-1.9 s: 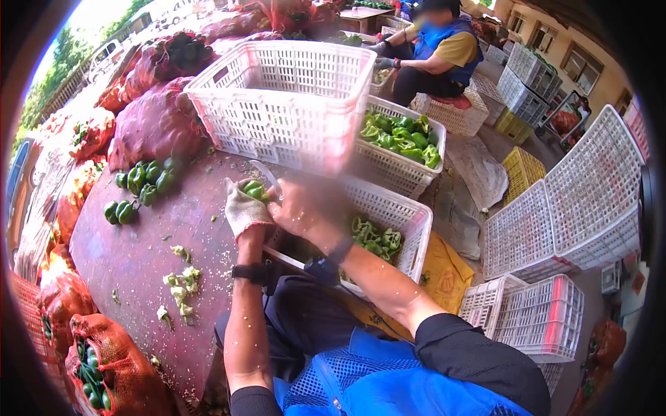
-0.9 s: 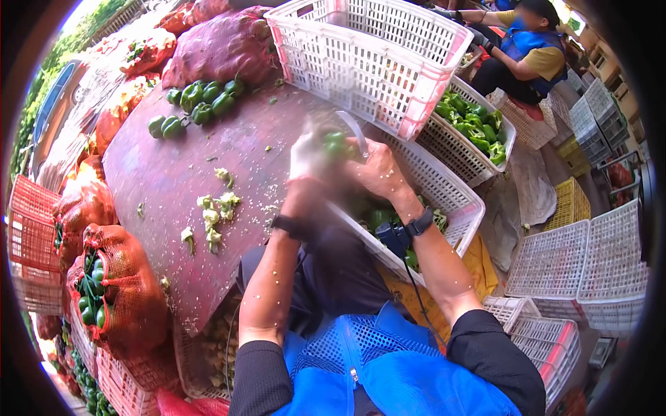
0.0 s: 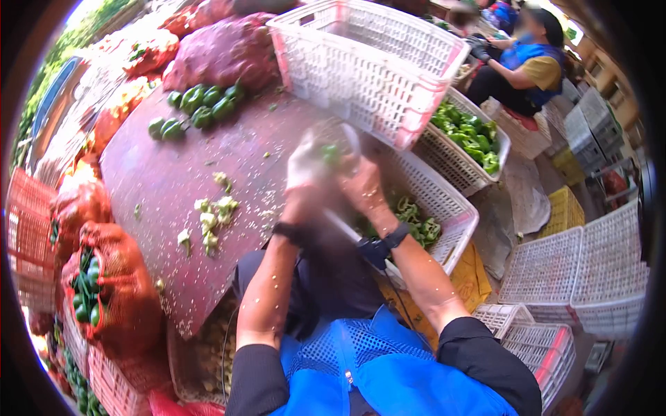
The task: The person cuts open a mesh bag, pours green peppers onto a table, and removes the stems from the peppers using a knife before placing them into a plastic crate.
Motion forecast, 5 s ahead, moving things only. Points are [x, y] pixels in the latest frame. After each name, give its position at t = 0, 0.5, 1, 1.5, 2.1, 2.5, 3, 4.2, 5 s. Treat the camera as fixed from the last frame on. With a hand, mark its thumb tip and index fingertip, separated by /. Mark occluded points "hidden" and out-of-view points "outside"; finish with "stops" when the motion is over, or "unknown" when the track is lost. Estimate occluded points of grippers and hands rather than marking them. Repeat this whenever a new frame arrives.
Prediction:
curved knife: [353, 142] [341, 140] [347, 137] [353, 140] [359, 144] [363, 147] [408, 130] [269, 158] [299, 156]
cut green pepper: [332, 155] [326, 160] [326, 153] [334, 161] [347, 162] [346, 159] [346, 151] hidden hidden
pile of pepper stems and cores: [213, 215] [213, 215] [213, 215] [213, 215] [213, 215] [213, 215] [213, 215] [213, 215] [215, 174]
left hand: [327, 152]/[319, 141] [326, 146]/[328, 153] [324, 151]/[321, 143] [338, 151]/[336, 147] [334, 147]/[335, 138] [339, 149]/[332, 141] [351, 148]/[342, 149] [175, 224]/[184, 223] [224, 173]/[228, 168]
right hand: [330, 170]/[338, 162] [330, 177]/[336, 162] [334, 168]/[345, 157] [340, 177]/[347, 160] [328, 168]/[349, 161] [343, 171]/[351, 162] [377, 146]/[381, 144] [273, 172]/[266, 181] [296, 177]/[300, 171]

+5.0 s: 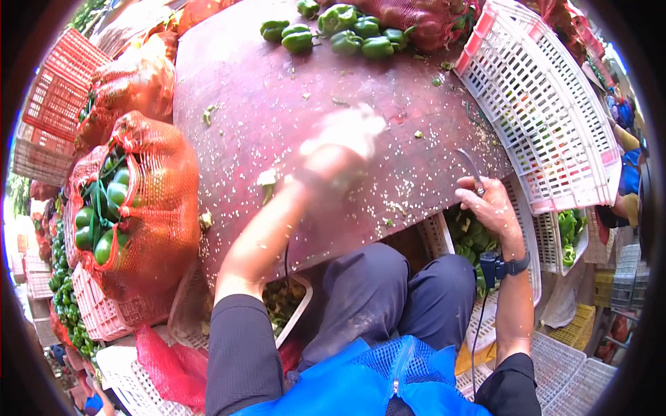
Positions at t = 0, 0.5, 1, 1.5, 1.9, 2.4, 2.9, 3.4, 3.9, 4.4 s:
curved knife: [472, 172] [506, 180] [520, 205] [452, 107] [448, 103] [449, 102] [464, 102] [463, 106] [463, 105] [477, 101]
green bell pepper: [346, 43] [346, 43] [353, 40] [318, 141] stops
green bell pepper: [337, 19] [337, 19] [354, 13] [362, 140] stops
green bell pepper: [298, 40] [298, 40] [298, 40] [298, 40] [304, 49] [325, 99] stops
green bell pepper: [275, 31] [275, 31] [275, 31] [291, 29] [305, 28] [350, 83] stops
green bell pepper: [365, 27] [365, 27] [373, 25] [422, 124] stops
green bell pepper: [395, 38] [395, 38] [395, 38] [395, 38] [395, 38] [395, 38] [395, 38] [395, 38] [395, 38] [425, 69]
green bell pepper: hidden hidden hidden [354, 14] [354, 14] [357, 15] [399, 101] stops
green bell pepper: [307, 7] [307, 7] [307, 7] [307, 7] [307, 7] [307, 7] [316, 4] [327, 1] hidden hidden
pile of pepper stems and cores: [356, 125] [280, 206] stops
left hand: [366, 130]/[369, 124] [310, 82]/[317, 83] [350, 20]/[348, 10] [303, 12]/outside [304, 26]/[310, 20] [361, 19]/[366, 5] [331, 5]/outside [324, 17]/[326, 17] [353, 23]/[353, 24] [389, 62]/[414, 61]
right hand: [461, 194]/[461, 186] [491, 192]/[483, 189] [509, 216]/[501, 215] [439, 125]/[452, 109] [436, 126]/[451, 109] [436, 125]/[452, 109] [452, 115]/[458, 117] [452, 120]/[457, 119] [453, 116]/[457, 118] [463, 101]/[468, 100]

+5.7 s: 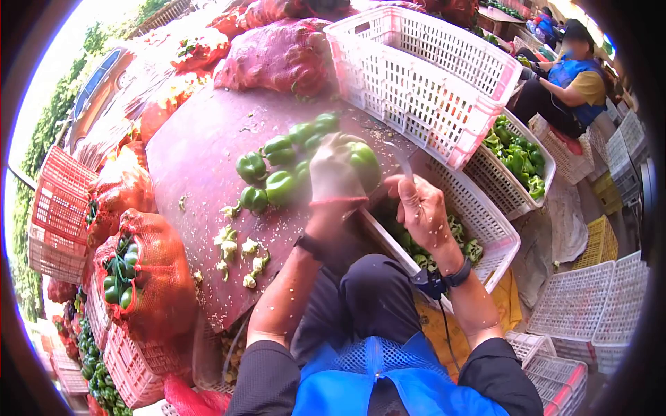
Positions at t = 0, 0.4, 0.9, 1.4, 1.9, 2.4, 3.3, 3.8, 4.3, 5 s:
curved knife: [406, 170] [405, 215] [431, 201] [459, 184] [454, 218] [447, 187] [396, 164] [346, 138] [387, 156] [446, 180]
green bell pepper: [359, 166] [369, 174] [407, 184] [416, 197] [419, 204] [415, 196] hidden hidden hidden hidden
green bell pepper: [345, 147] [345, 147] [345, 147] [345, 147] [345, 147] [345, 147] [345, 147] [355, 164] [377, 175] [390, 183]
left hand: [365, 161]/[360, 150] [382, 175]/[379, 164] [392, 184]/[400, 172] [416, 201]/[411, 184] [408, 214]/[420, 193] [405, 207]/[406, 198] [334, 180]/[329, 170] [278, 197]/[282, 184] [370, 182]/[360, 167] [386, 187]/[379, 185]
right hand: [403, 181]/[391, 182] [411, 231]/[407, 237] [402, 199]/[411, 175] [420, 203]/[416, 195] [433, 222]/[437, 189] [423, 201]/[425, 191] [374, 191]/[379, 169] [338, 162]/[340, 160] [363, 185]/[370, 162] [424, 190]/[416, 185]

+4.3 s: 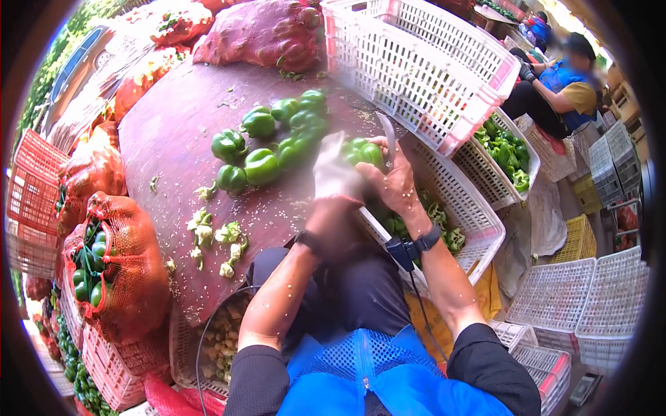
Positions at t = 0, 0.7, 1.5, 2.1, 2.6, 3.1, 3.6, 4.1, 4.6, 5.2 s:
curved knife: [388, 135] [446, 165] [460, 176] [435, 186] [473, 191] [454, 184] [460, 179] [465, 174] [430, 200] [407, 198]
green bell pepper: [363, 157] [388, 172] [406, 171] [417, 186] [437, 197] [419, 186] [411, 182] [404, 177] hidden hidden
left hand: [366, 162]/[355, 146] [380, 169]/[372, 167] [418, 182]/[411, 165] [419, 194]/[414, 182] [425, 183]/[429, 167] [411, 166]/[419, 168] [389, 160]/[399, 161] [382, 141]/[388, 145] [205, 185]/[204, 173] [260, 156]/[267, 142]
right hand: [361, 165]/[367, 141] [423, 174]/[414, 168] [429, 192]/[439, 171] [423, 207]/[421, 186] [450, 213]/[449, 191] [431, 210]/[428, 196] [430, 207]/[434, 198] [440, 174]/[430, 170] [427, 218]/[426, 210] [414, 220]/[410, 213]

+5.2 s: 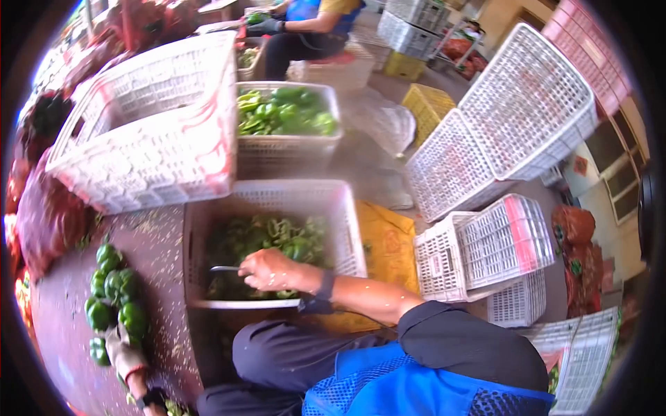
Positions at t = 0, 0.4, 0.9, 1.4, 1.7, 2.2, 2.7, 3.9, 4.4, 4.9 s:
curved knife: [228, 268] [208, 250] [184, 257] [206, 268] [220, 274] [223, 286] [204, 256] [263, 246] hidden hidden
green bell pepper: [127, 338] [107, 356] [174, 300] [160, 299] [154, 295] [193, 286] [198, 292] [227, 289] [215, 280] [219, 259]
left hand: [124, 339]/[116, 323] [107, 348]/[95, 337] [149, 301]/[131, 281] [145, 292]/[148, 282] [158, 290]/[150, 285] [198, 296]/[163, 281] [174, 279]/[176, 269] [227, 283]/[207, 263] [223, 286]/[215, 275] [219, 269]/[210, 263]
right hand: [251, 280]/[245, 275] [213, 276]/[215, 272] [185, 306]/[169, 275] [198, 327]/[180, 269] [236, 297]/[238, 296] [241, 303]/[256, 306] [229, 290]/[214, 266] [259, 289]/[238, 274] [260, 274]/[250, 232] [220, 269]/[214, 251]

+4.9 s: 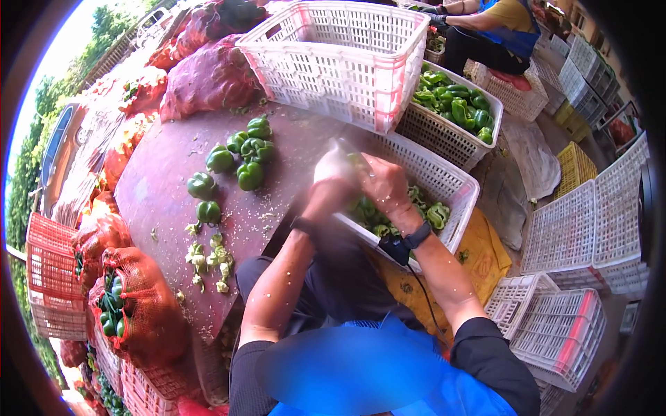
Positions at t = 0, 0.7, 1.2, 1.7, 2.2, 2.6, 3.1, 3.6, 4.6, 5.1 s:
curved knife: hidden [423, 136] [358, 144] [331, 159] [344, 176] [300, 155] [309, 158] [320, 162] [338, 150] [344, 150]
green bell pepper: [209, 212] [209, 212] [209, 212] [209, 212] [207, 202] [240, 187] [303, 176] [298, 171] [308, 164] [322, 169]
green bell pepper: [356, 166] [367, 181] hidden hidden hidden hidden hidden hidden hidden hidden
left hand: [351, 174]/[347, 167] [366, 165]/[357, 157] [350, 169]/[348, 158] [271, 165]/[272, 165] [208, 200]/[207, 202] [238, 188]/[240, 168] [302, 174]/[302, 176] [284, 161]/[281, 153] [308, 164]/[294, 149] [335, 190]/[321, 162]
right hand: [356, 166]/[359, 154] [394, 147]/[400, 141] [347, 178]/[345, 161] [326, 185]/[331, 178] [348, 195]/[349, 185] [293, 181]/[296, 174] [310, 188]/[305, 156] [321, 173]/[325, 180] [310, 177]/[316, 145] [318, 171]/[314, 164]

